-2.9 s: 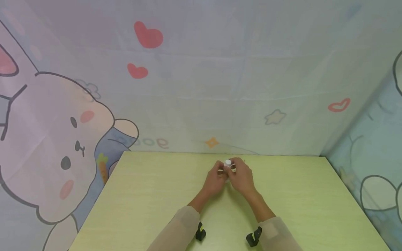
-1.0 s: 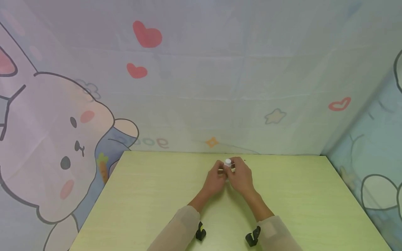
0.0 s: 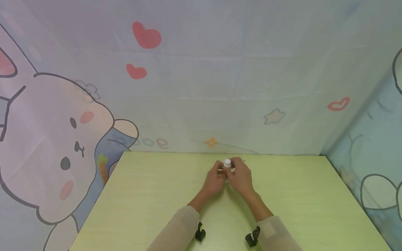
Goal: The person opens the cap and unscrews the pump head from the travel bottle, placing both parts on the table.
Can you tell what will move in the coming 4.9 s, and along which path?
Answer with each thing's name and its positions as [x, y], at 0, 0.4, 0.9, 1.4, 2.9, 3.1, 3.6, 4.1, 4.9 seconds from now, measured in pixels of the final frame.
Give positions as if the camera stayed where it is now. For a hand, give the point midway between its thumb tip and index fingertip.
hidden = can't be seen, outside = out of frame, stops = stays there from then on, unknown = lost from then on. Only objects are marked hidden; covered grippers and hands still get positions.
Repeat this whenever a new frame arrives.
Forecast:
right hand: [223, 163] [223, 162] [223, 163] [224, 162] [224, 162] [224, 161] [225, 159] [226, 159] [227, 156]

